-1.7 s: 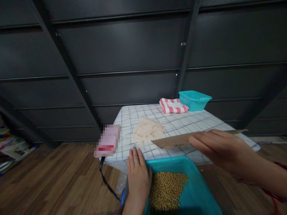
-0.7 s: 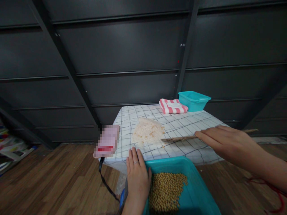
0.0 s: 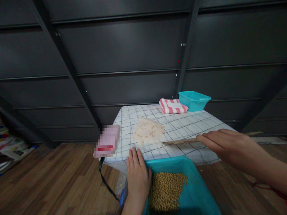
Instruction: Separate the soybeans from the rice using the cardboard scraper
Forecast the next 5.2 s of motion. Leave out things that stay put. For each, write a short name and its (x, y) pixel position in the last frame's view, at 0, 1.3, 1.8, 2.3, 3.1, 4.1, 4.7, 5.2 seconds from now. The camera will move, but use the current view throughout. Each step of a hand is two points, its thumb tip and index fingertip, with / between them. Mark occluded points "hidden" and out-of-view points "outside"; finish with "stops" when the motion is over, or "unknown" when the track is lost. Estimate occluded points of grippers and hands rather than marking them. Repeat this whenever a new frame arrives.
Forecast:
brown cardboard scraper: (206, 139) (204, 140) (203, 146) (185, 128) (168, 111) (172, 110) (170, 111) (169, 114)
right hand: (216, 140)/(199, 141) (210, 141)/(198, 145) (205, 146)/(201, 153) unknown

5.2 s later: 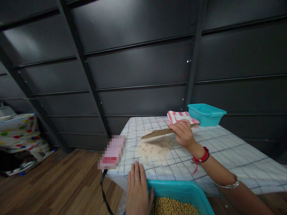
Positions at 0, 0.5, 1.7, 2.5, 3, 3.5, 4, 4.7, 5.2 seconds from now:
brown cardboard scraper: (169, 131) (161, 135) (152, 132) (168, 134) (166, 148) (166, 152) (161, 152) (170, 154) (178, 161)
left hand: (143, 185)/(143, 165) (142, 185)/(140, 164) (138, 187)/(136, 166) stops
right hand: (176, 129)/(165, 128) (168, 133)/(159, 136) (161, 126)/(155, 130) (176, 130)/(168, 133) (177, 145)/(164, 147) (173, 153)/(164, 154) (168, 155)/(160, 159) (183, 155)/(171, 157) (187, 164)/(177, 167)

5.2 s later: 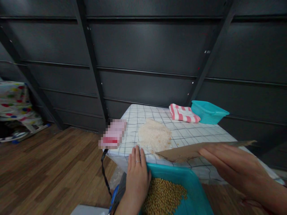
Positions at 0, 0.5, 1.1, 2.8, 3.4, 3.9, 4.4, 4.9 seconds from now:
brown cardboard scraper: (201, 150) (205, 155) (205, 151) hidden (197, 146) (186, 156) (184, 146) (186, 143)
right hand: (214, 154)/(198, 155) (218, 159)/(203, 159) (216, 158)/(200, 157) unknown

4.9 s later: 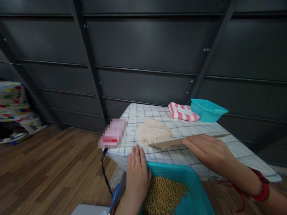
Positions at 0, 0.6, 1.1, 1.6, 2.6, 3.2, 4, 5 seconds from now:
brown cardboard scraper: (186, 142) (188, 147) (192, 154) (195, 140) (198, 120) (184, 126) (165, 123) (162, 112)
right hand: (194, 143)/(184, 144) (197, 151)/(187, 153) (205, 159)/(194, 163) unknown

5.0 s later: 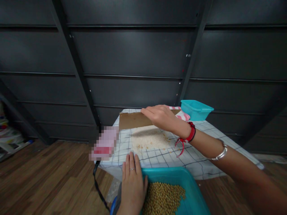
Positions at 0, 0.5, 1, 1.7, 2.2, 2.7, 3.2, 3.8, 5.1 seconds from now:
brown cardboard scraper: (149, 118) (147, 126) (150, 126) (174, 124) (189, 129) (202, 135) (217, 142) (219, 150) (215, 155)
right hand: (147, 114)/(143, 116) (146, 118)/(142, 120) (146, 120)/(143, 121) (175, 118)/(167, 118) (191, 127)/(180, 125) unknown

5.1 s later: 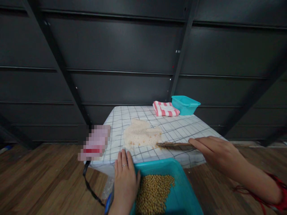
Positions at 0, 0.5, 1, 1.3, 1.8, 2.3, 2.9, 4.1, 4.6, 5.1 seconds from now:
brown cardboard scraper: (196, 145) (202, 149) (209, 150) (213, 151) (215, 153) (219, 156) (217, 161) (215, 159) (212, 164) (214, 158)
right hand: (207, 145)/(190, 143) (210, 153)/(200, 154) (219, 158)/(206, 156) (226, 158)/(212, 156) (223, 161)/(210, 157) (231, 163)/(216, 158) (232, 170)/(217, 165) (232, 169)/(214, 165) (229, 173)/(210, 169) (232, 166)/(215, 162)

